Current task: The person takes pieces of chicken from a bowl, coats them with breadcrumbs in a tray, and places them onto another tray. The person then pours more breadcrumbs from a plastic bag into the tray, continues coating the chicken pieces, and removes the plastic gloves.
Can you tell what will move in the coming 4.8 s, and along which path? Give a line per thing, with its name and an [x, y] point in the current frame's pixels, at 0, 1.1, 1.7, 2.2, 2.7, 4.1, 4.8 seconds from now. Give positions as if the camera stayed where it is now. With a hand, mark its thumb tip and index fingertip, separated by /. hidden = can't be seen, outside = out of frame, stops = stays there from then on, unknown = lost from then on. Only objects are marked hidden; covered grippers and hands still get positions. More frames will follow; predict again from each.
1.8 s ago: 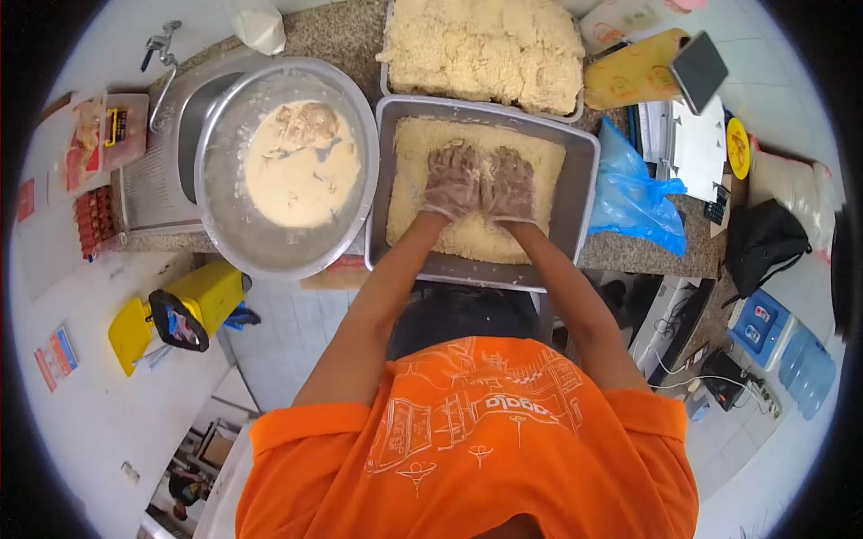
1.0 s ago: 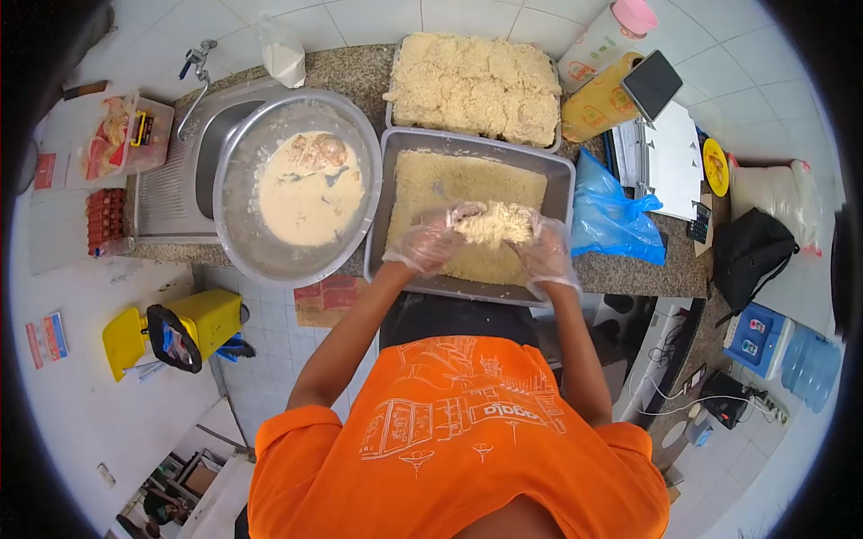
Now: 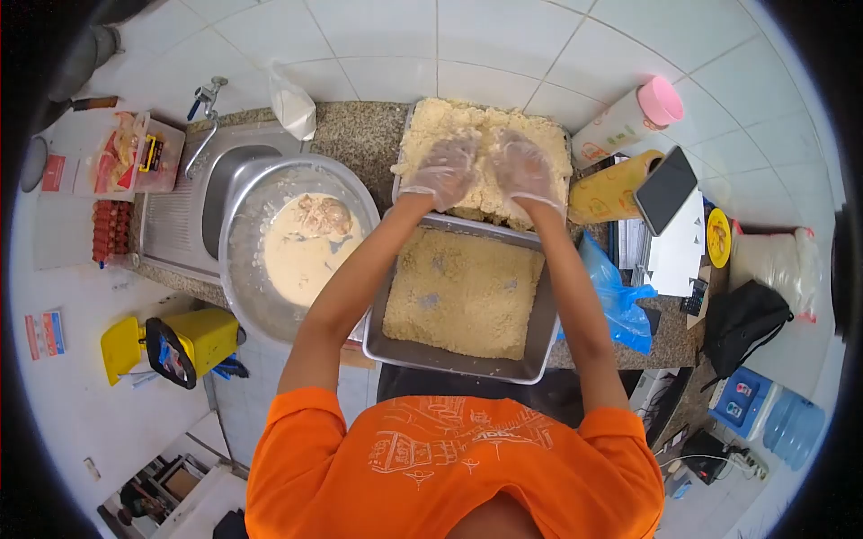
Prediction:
small battered chicken piece: [334, 218] [303, 219] [341, 243] [482, 302] [513, 316] [493, 287] [490, 307]
small battered chicken piece: [313, 213] [309, 206] [322, 210] [336, 209] [313, 229] [462, 282] [464, 304]
left hand: [472, 164]/[470, 138] [307, 205]/[304, 202] [307, 186]/[307, 186] [329, 197]/[321, 184] [318, 240]/[302, 227] [478, 300]/[473, 266] [455, 307]/[458, 287]
right hand: [491, 161]/[503, 139] [310, 207]/[324, 194] [351, 242]/[367, 219] [491, 305]/[509, 289] [523, 324]/[531, 302] [475, 294]/[492, 268] [497, 315]/[498, 302]

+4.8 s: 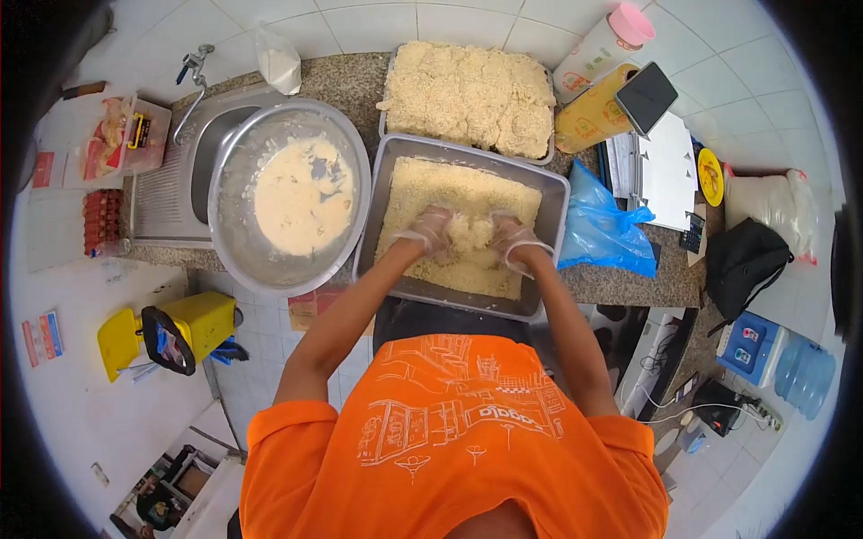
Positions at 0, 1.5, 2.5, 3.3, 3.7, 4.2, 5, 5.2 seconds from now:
small battered chicken piece: [458, 229] hidden hidden [420, 196] [443, 195] [477, 170] hidden hidden
left hand: [450, 231]/[451, 212] [468, 212]/[459, 189] [446, 265]/[442, 256] [398, 216]/[393, 210] [402, 224]/[402, 216] [399, 222]/[398, 214] [418, 218]/[420, 212] [419, 216]/[422, 209]
right hand: [493, 239]/[494, 227] [469, 200]/[483, 187] [466, 241]/[471, 255] [400, 204]/[405, 179] [433, 205]/[435, 184] [478, 182]/[470, 163] [513, 139]/[517, 133] [490, 202]/[503, 185]

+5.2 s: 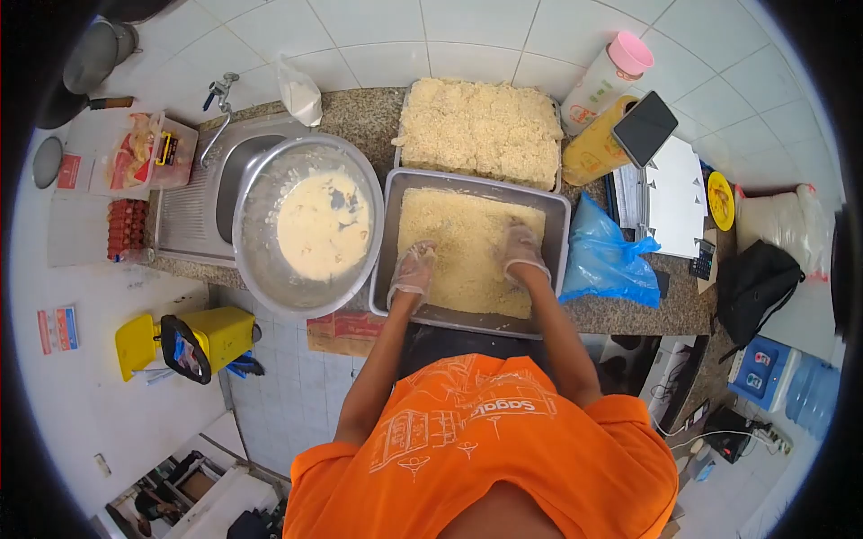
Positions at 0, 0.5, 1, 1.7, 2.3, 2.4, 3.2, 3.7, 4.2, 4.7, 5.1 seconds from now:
small battered chicken piece: hidden [458, 241] [461, 234] [449, 230] [470, 255] [476, 263] [547, 146] hidden hidden hidden hidden
left hand: [430, 250]/[432, 242] [426, 246]/[421, 242] [437, 262]/[436, 256] [419, 262]/[420, 261] [430, 265]/[431, 257] [427, 265]/[429, 257] [427, 257]/[427, 249] [427, 225]/[442, 212] [435, 222]/[448, 212] [448, 272]/[441, 241] [325, 330]/[322, 322]
right hand: [497, 237]/[510, 220] [474, 265]/[464, 252] [465, 236]/[471, 233] [439, 238]/[438, 216] [484, 261]/[479, 240] [484, 269]/[477, 246] [541, 143]/[546, 128] [455, 214]/[458, 202] [438, 203]/[439, 209] [467, 201]/[482, 187] [323, 350]/[309, 322]

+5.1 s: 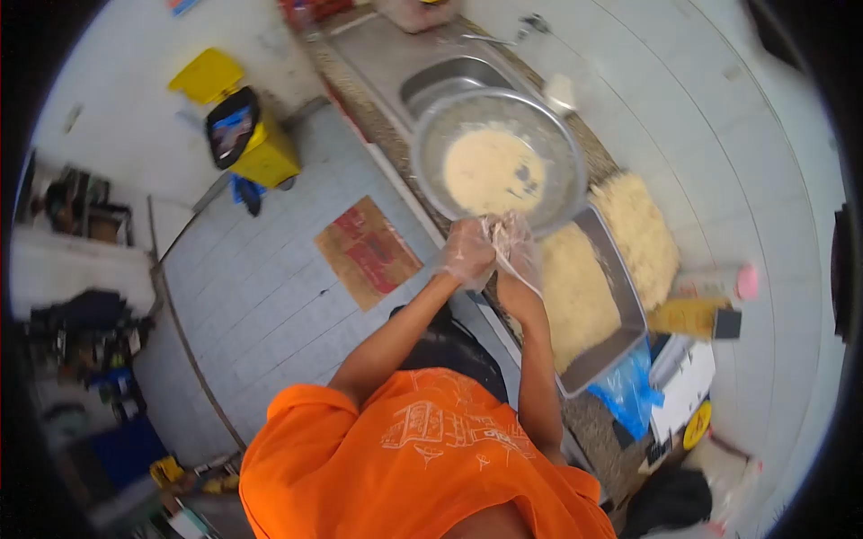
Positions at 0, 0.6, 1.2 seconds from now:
left hand: [500, 236]/[498, 229] [279, 279]/[282, 275] [203, 276]/[209, 270]
right hand: [497, 246]/[508, 218] [290, 305]/[282, 268] [199, 281]/[190, 268]

